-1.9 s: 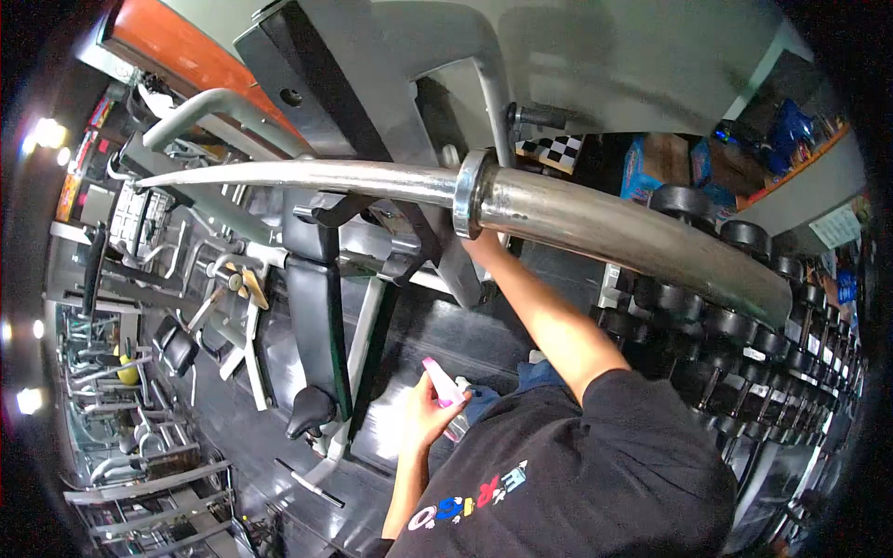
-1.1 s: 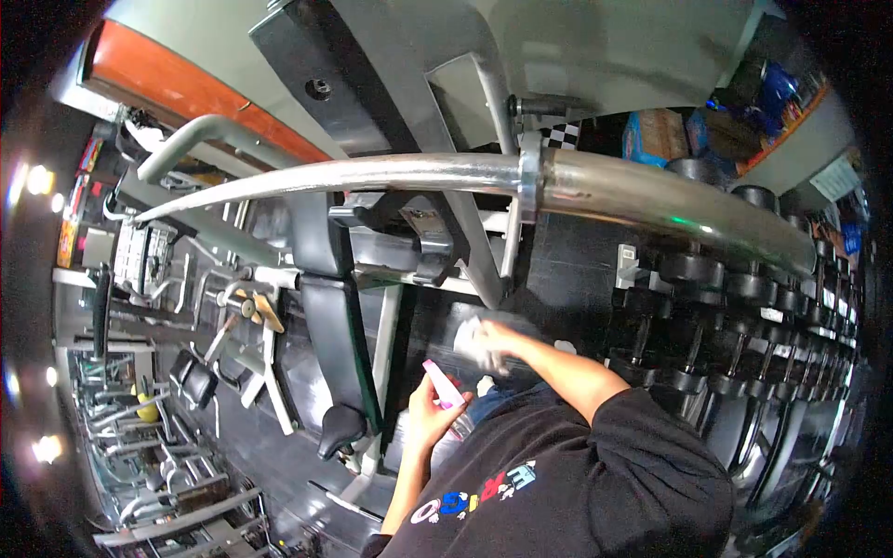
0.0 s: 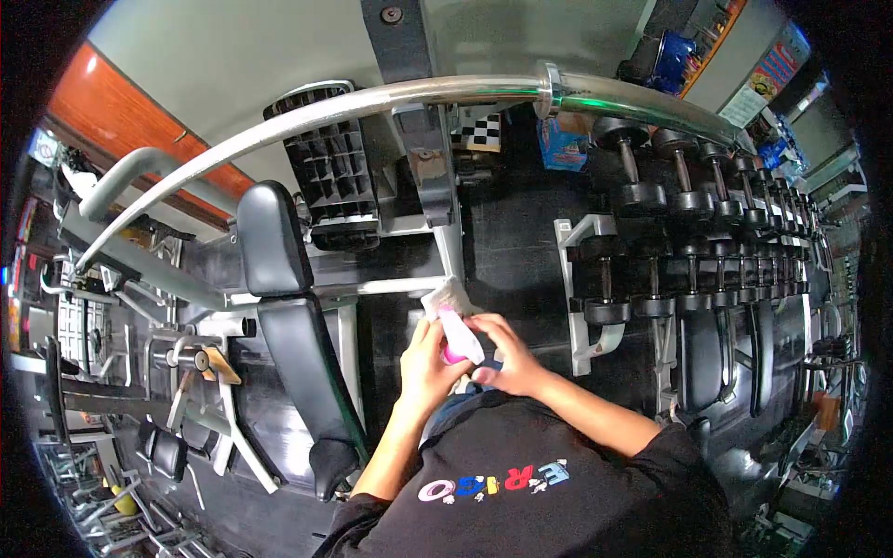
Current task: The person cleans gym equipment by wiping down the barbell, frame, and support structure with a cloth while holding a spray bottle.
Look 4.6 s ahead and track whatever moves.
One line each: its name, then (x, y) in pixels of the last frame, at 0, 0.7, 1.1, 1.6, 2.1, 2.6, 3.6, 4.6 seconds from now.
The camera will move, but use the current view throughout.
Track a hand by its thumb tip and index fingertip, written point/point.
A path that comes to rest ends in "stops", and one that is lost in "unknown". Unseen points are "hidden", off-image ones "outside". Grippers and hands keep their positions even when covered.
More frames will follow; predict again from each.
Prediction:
pink spray bottle: (460, 343) (498, 314) (502, 318) (478, 313) (359, 274) (364, 274) (405, 324) (356, 205)
grey cleaning cloth: (446, 299) (407, 292) (460, 298) (415, 319) (321, 269) (339, 221) (337, 278) (366, 180)
left hand: (474, 356)/(455, 323) (429, 323)/(416, 301) (446, 311)/(416, 268) (394, 291)/(388, 276) (332, 235)/(357, 235) (337, 224)/(342, 224) (316, 267)/(342, 263) (359, 167)/(383, 172)
right hand: (471, 371)/(473, 317) (492, 327)/(484, 310) (494, 304)/(460, 295) (469, 316)/(422, 309) (346, 264)/(324, 259) (360, 256)/(358, 250) (387, 308)/(387, 303) (341, 194)/(358, 196)

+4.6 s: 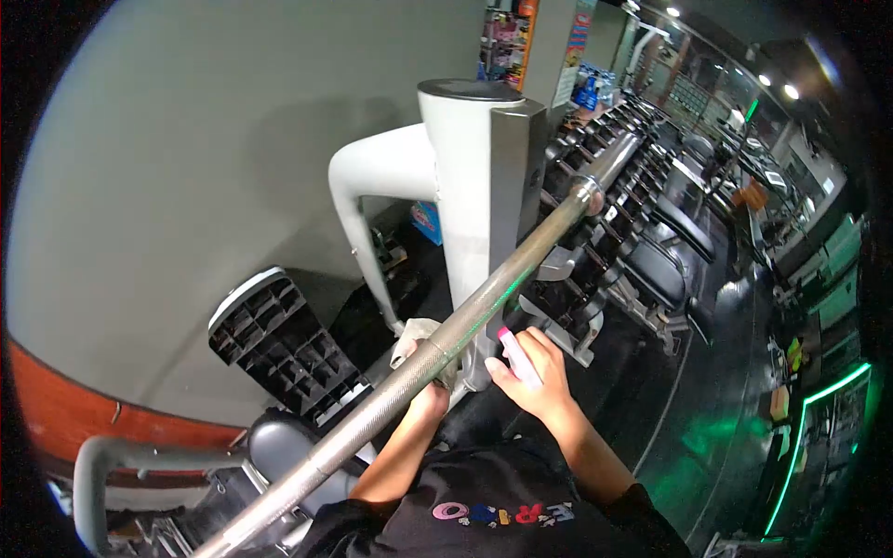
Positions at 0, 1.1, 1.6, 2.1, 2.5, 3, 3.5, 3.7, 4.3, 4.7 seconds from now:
pink spray bottle: (519, 360) (523, 398) (535, 401) (559, 409) (577, 413) (602, 405) (600, 398) (605, 402) (599, 406) (587, 423)
grey cleaning cloth: (421, 349) (426, 185) (450, 254) (475, 341) (443, 303) (472, 364) (470, 353) (485, 359) (478, 370) (463, 341)
left hand: (409, 342)/(427, 332) (456, 194)/(427, 158) (475, 270)/(442, 249) (481, 337)/(470, 320) (440, 275)/(443, 264) (465, 354)/(475, 344) (468, 348)/(472, 343) (483, 355)/(480, 350) (480, 366)/(481, 368) (450, 340)/(465, 324)
right hand: (492, 363)/(510, 353) (505, 394)/(511, 391) (518, 400)/(524, 399) (545, 410)/(549, 407) (562, 412)/(566, 409) (590, 406)/(594, 406) (590, 403)/(590, 400) (594, 405)/(597, 403) (589, 411)/(589, 406) (578, 427)/(578, 423)

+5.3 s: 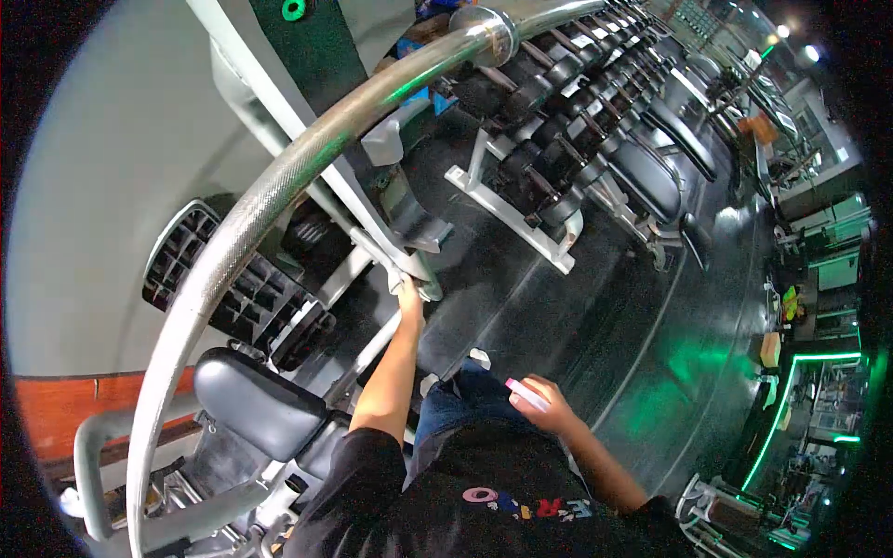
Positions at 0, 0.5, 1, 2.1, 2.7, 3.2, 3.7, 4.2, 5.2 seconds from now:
pink spray bottle: (527, 396) (500, 397) (453, 399) (592, 316) (556, 289) (565, 262) (554, 259) (500, 235) (571, 275)
grey cleaning cloth: (407, 276) (398, 280) (351, 364) (401, 287) (424, 338) (493, 298) (468, 309) (502, 317) (374, 275)
left hand: (403, 270)/(409, 265) (396, 273)/(402, 265) (331, 365)/(346, 351) (394, 289)/(389, 274) (394, 347)/(402, 325) (483, 298)/(486, 294) (452, 296)/(469, 294) (481, 327)/(488, 311) (362, 269)/(363, 248)
right hand: (512, 398)/(521, 395) (483, 398)/(486, 391) (437, 406)/(429, 388) (578, 316)/(578, 317) (540, 292)/(535, 289) (550, 268)/(557, 268) (544, 266)/(545, 262) (501, 245)/(502, 234) (566, 287)/(563, 278)

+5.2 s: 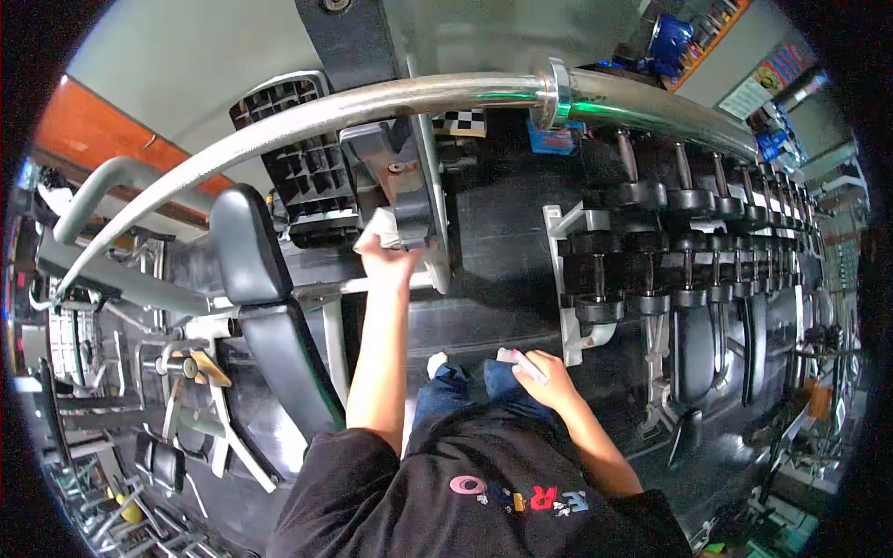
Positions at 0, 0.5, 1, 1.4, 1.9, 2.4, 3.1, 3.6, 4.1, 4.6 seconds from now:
pink spray bottle: (527, 367) (500, 395) (510, 388) (542, 387) (565, 379) (576, 403) (552, 393) (531, 401) (501, 387) (475, 373)
grey cleaning cloth: (380, 232) (385, 220) (383, 272) (467, 308) (458, 201) (433, 217) (452, 306) (418, 254) (395, 325) (402, 344)
left hand: (372, 220)/(390, 206) (408, 225)/(411, 215) (369, 268)/(381, 260) (465, 299)/(461, 293) (467, 226)/(463, 213) (451, 255)/(446, 247) (433, 297)/(444, 294) (391, 259)/(412, 250) (383, 318)/(390, 307) (395, 350)/(406, 335)
right hand: (514, 371)/(520, 362) (488, 395)/(498, 392) (499, 391)/(509, 387) (532, 392)/(533, 382) (559, 385)/(560, 376) (567, 407)/(572, 400) (543, 400)/(545, 388) (521, 409)/(524, 397) (483, 380)/(490, 376) (457, 372)/(467, 368)

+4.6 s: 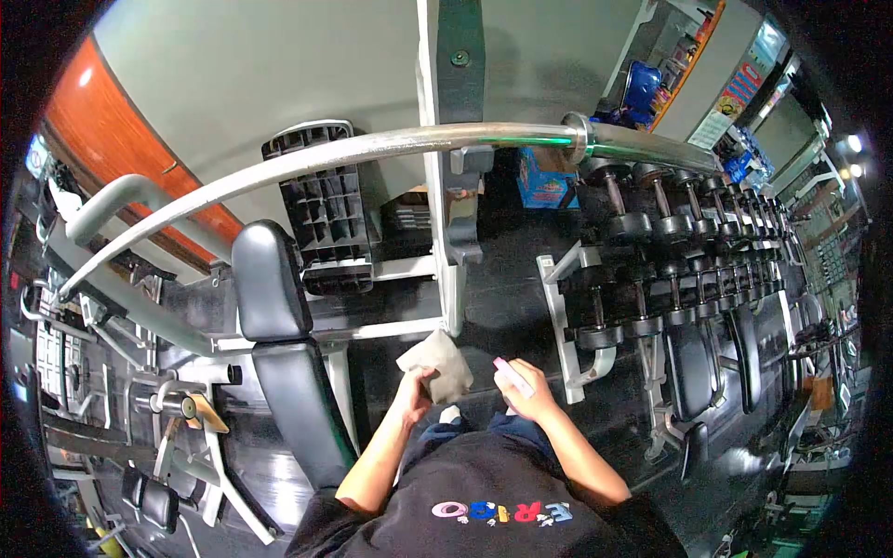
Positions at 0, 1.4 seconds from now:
pink spray bottle: (513, 379) (493, 333)
grey cleaning cloth: (438, 365) (432, 385)
left hand: (433, 370)/(439, 359) (429, 386)/(432, 384)
right hand: (498, 380)/(505, 376) (480, 332)/(486, 331)

